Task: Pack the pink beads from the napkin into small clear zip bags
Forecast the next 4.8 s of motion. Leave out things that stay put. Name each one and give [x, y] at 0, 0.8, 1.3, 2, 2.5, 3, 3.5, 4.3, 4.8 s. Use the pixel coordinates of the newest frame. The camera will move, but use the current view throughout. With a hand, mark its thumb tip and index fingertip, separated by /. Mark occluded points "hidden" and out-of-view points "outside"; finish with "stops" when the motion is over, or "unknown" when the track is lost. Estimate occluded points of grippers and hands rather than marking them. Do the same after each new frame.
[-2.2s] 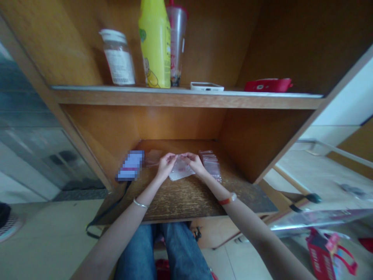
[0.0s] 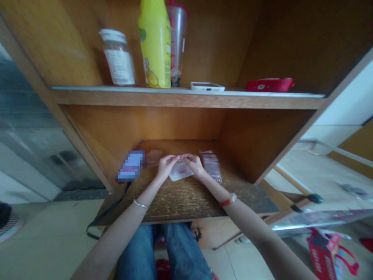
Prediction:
small clear zip bag: [182, 163] [181, 163] [188, 155] [212, 174] [210, 169] [212, 171] [214, 173] stops
small clear zip bag: hidden hidden hidden hidden hidden [155, 157] [172, 154] [174, 158] [179, 153]
left hand: [180, 157]/[180, 159] [178, 156]/[179, 159] [186, 168]/[179, 159] [185, 174]/[181, 161] [184, 173]/[179, 161] [160, 163]/[158, 160] [171, 156]/[172, 146] [174, 156]/[172, 147] [180, 160]/[180, 157]
right hand: [181, 157]/[180, 158] [181, 158]/[180, 158] [193, 150]/[189, 153] [214, 166]/[218, 155] [206, 172]/[213, 161] [191, 165]/[195, 152] [173, 166]/[170, 162] [179, 159]/[174, 159] [184, 157]/[181, 158]

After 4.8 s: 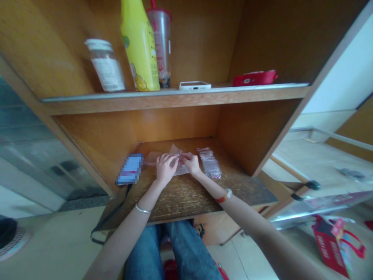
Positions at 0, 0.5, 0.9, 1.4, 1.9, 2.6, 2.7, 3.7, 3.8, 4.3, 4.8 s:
small clear zip bag: [176, 152] [182, 155] [180, 154] [180, 154] [177, 155] [177, 154] [176, 153] [173, 157] [173, 157] [174, 159] [174, 160]
left hand: [178, 159]/[178, 157] [177, 159]/[177, 156] [173, 159]/[175, 156] [174, 160]/[176, 159] [173, 158]/[173, 159] [177, 160]/[178, 162] [177, 160]/[177, 162] [175, 161]/[172, 149] stops
right hand: [182, 157]/[178, 157] [179, 155]/[179, 158] [179, 157]/[176, 157] [178, 159]/[176, 159] [181, 157]/[181, 158] [179, 158]/[176, 155] [180, 158]/[177, 154] [186, 153]/[186, 147] [187, 155]/[189, 150] [185, 160]/[185, 159] [183, 162]/[183, 164]

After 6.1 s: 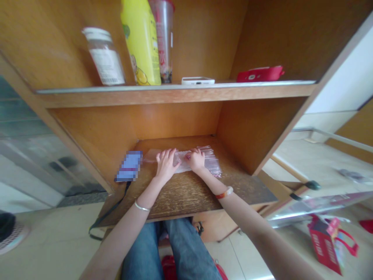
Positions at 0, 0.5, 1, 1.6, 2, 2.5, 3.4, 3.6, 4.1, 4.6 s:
pink beads: [188, 156] [182, 154] [186, 156] [190, 158] [187, 148] [186, 149] [187, 147] [179, 152] [188, 158] [190, 158]
left hand: [179, 161]/[176, 149] [178, 161]/[175, 149] [180, 156]/[169, 145] [180, 157]/[170, 146] stops

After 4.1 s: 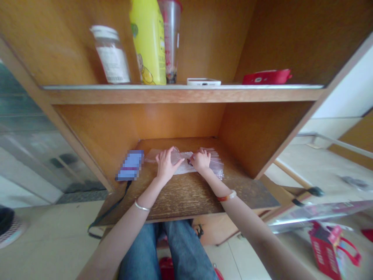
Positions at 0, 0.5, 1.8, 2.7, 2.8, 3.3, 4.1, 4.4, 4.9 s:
small clear zip bag: [175, 155] [175, 155] [171, 153] [178, 156] [178, 157] [176, 158] [176, 162] [177, 162] [173, 161]
pink beads: [190, 159] [191, 159] [193, 150] [184, 151] [183, 151] [185, 150] [179, 156] [178, 156] [190, 159]
left hand: [183, 159]/[174, 147] [183, 159]/[174, 147] [179, 155]/[174, 148] [184, 161]/[179, 151] [183, 161]/[180, 151] [180, 157]/[179, 151] [179, 160]/[183, 157] [179, 160]/[183, 157] [174, 155]/[179, 151]
right hand: [193, 157]/[193, 157] [196, 156]/[195, 157] [195, 149]/[193, 150] [186, 150]/[184, 151] [184, 152]/[182, 152] [187, 151]/[185, 151] [180, 156]/[178, 156] [180, 156]/[176, 157] [188, 158]/[187, 158]

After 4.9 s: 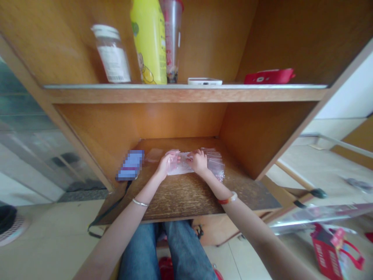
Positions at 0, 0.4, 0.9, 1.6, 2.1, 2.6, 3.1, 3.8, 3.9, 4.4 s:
pink beads: [190, 159] [189, 160] [187, 150] [178, 157] hidden hidden hidden hidden hidden hidden
left hand: [175, 155]/[179, 151] [174, 154]/[177, 151] [176, 155]/[179, 153] [179, 158]/[183, 159] [177, 152]/[180, 154] [178, 154]/[178, 153] [172, 151]/[169, 154] [173, 151]/[172, 153] stops
right hand: [188, 158]/[187, 158] [189, 160]/[187, 161] [187, 150]/[186, 149] [180, 155]/[178, 157] [182, 154]/[181, 152] stops

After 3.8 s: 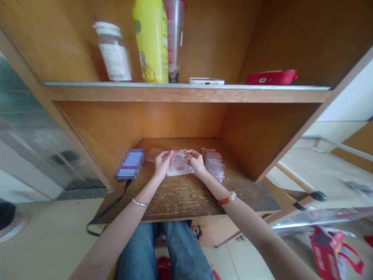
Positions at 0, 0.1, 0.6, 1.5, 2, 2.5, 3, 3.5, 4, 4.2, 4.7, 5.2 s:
small clear zip bag: [179, 159] [179, 159] [180, 159] [181, 161] [182, 161] [182, 160] [181, 161] [181, 159] [211, 169] [216, 175] stops
left hand: [173, 151]/[173, 153] [174, 151]/[173, 153] [177, 154]/[175, 154] [179, 155]/[179, 155] [180, 154]/[180, 156] [178, 153]/[179, 155] [178, 154]/[179, 156] [176, 153]/[177, 156] [207, 170]/[202, 162] [218, 186]/[210, 164] [222, 181]/[216, 162] [162, 160]/[161, 159]
right hand: [185, 152]/[185, 153] [184, 151]/[184, 153] [184, 152]/[183, 154] [181, 155]/[180, 155] [181, 155]/[180, 155] [182, 153]/[182, 153] [181, 154]/[180, 154] [185, 150]/[180, 155] [213, 161]/[211, 166] [221, 165]/[219, 167] [220, 163]/[219, 157] [180, 178]/[175, 172]

